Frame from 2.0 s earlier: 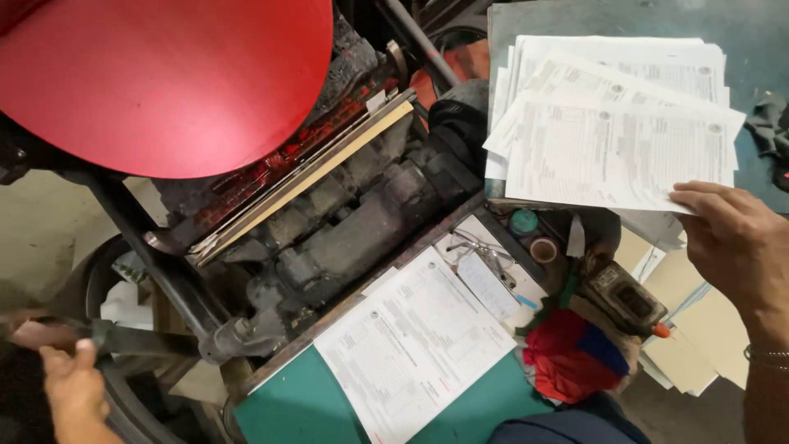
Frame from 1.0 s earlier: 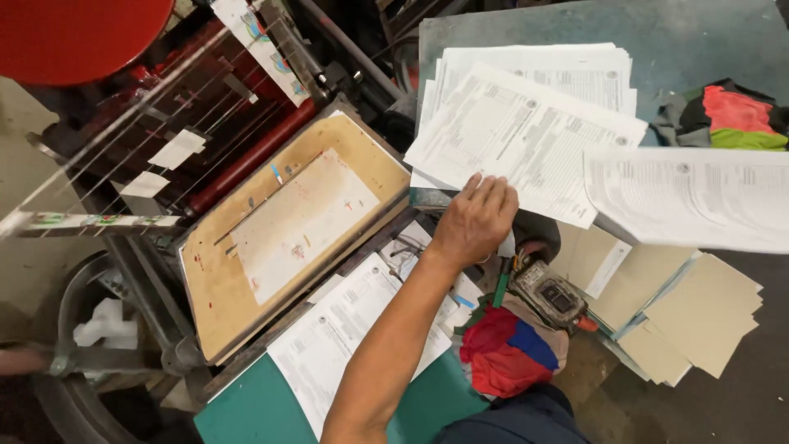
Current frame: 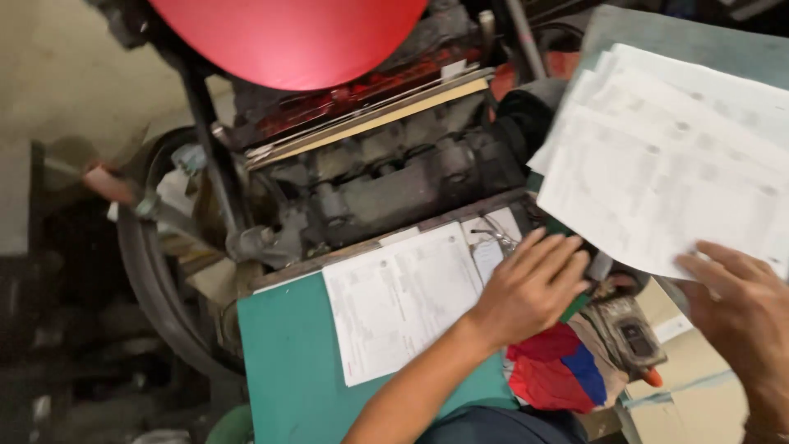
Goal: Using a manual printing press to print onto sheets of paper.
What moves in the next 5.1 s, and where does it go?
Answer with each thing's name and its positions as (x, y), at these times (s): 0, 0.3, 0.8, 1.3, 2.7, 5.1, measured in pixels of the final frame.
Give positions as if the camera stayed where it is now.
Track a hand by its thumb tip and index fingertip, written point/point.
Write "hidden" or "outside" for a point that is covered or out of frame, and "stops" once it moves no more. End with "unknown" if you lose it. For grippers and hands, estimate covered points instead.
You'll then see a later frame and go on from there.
press lever with orange handle: (111, 185) (111, 185) (111, 185) (99, 205) (185, 172) (185, 172)
white printed form sheet: (666, 197) (653, 166) (440, 174) (371, 168) (355, 158) (355, 158)
left hand: (580, 282)/(573, 251) (357, 318)/(320, 300) (250, 263)/(229, 258) (148, 214)/(89, 197) (392, 235)/(369, 209) (373, 231)/(354, 209)
right hand: (687, 274)/(683, 256) (683, 265)/(677, 254) (494, 202)/(477, 197) (407, 189)/(399, 175) unknown

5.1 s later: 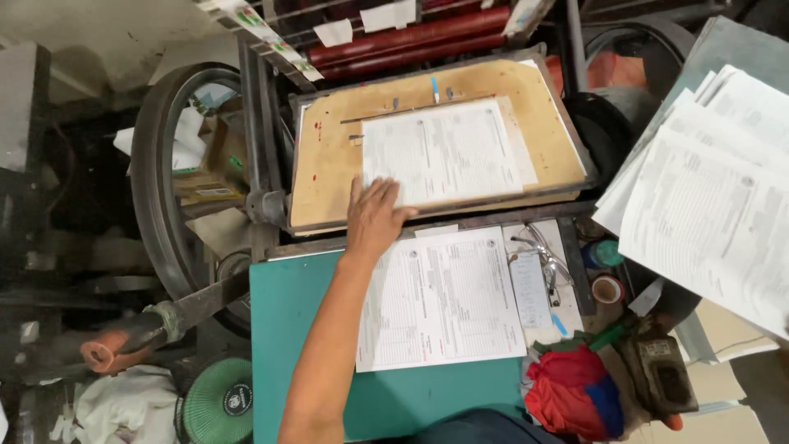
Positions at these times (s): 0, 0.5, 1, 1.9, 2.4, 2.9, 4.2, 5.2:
white printed form sheet: (438, 153) (428, 284) stops
bunch of white printed forms: hidden (754, 249) (763, 257) (769, 230) hidden hidden hidden hidden
left hand: (408, 213)/(392, 185) (378, 365)/(351, 330) unknown

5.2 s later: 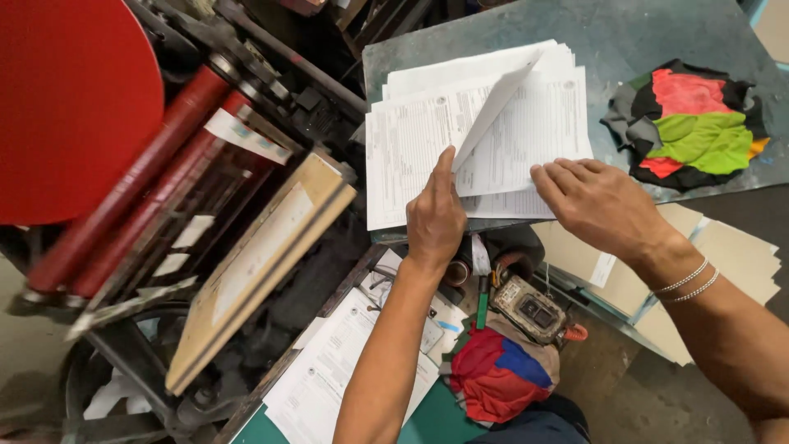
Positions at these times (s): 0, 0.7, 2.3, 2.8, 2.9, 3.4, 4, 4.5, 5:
white printed form sheet: (475, 142) (477, 156) hidden hidden hidden (414, 206) (261, 275) (319, 422) (319, 422)
white printed form sheet: hidden hidden hidden hidden hidden hidden hidden (352, 203) (457, 166)
left hand: (451, 178)/(446, 144) (491, 215)/(483, 190) outside outside outside (105, 426)/outside outside outside outside
right hand: (560, 196)/(540, 167) (568, 218)/(562, 201) unknown

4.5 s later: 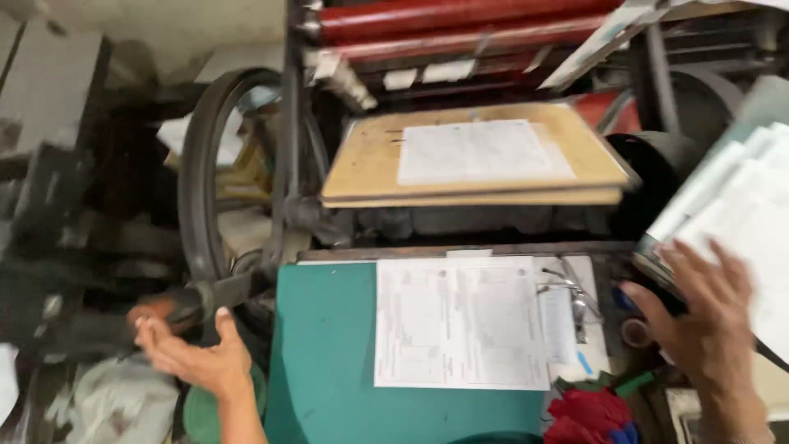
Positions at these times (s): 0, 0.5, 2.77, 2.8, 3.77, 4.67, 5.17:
press lever with orange handle: (160, 313) (163, 301) (133, 323) stops
white printed form sheet: (746, 234) outside hidden hidden (452, 190) (450, 332) (450, 332)
left hand: (220, 312)/(152, 319) (206, 311)/(142, 310) (426, 372)/(389, 316) (425, 374)/(390, 316) (458, 247)/(430, 199) (415, 402)/(382, 346) (411, 392)/(379, 336)
right hand: (618, 289)/(651, 250) outside unknown

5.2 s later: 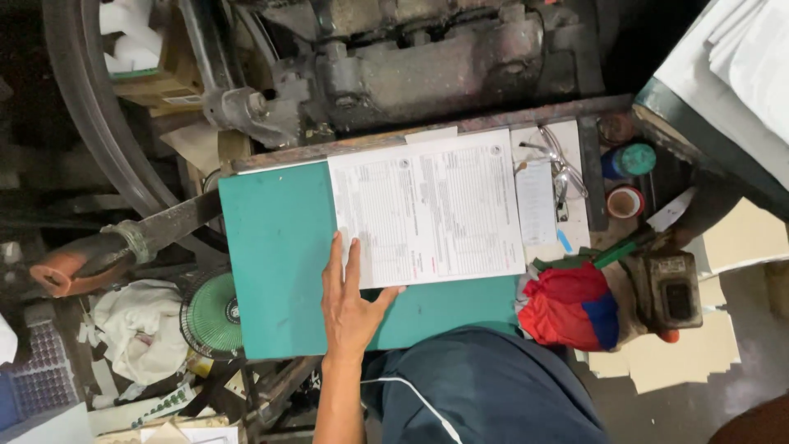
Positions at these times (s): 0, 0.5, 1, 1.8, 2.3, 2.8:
white printed form sheet: hidden outside (409, 123) (419, 223) stops
left hand: (397, 287)/(351, 240) (381, 150)/(351, 109) (365, 176)/(371, 154) (395, 294)/(353, 245) (390, 292)/(341, 237) (439, 130)/(405, 73)

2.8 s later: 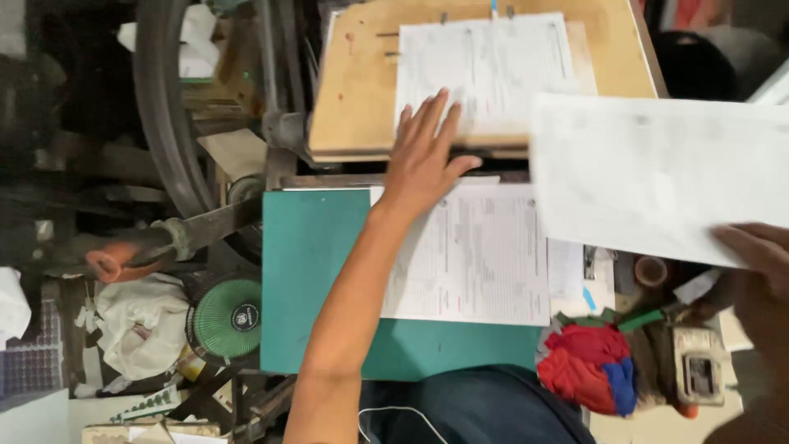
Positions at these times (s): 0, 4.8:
left hand: (474, 160)/(450, 104) (243, 372)/(222, 370)
right hand: (724, 234)/(705, 226) (554, 70)/(537, 65)

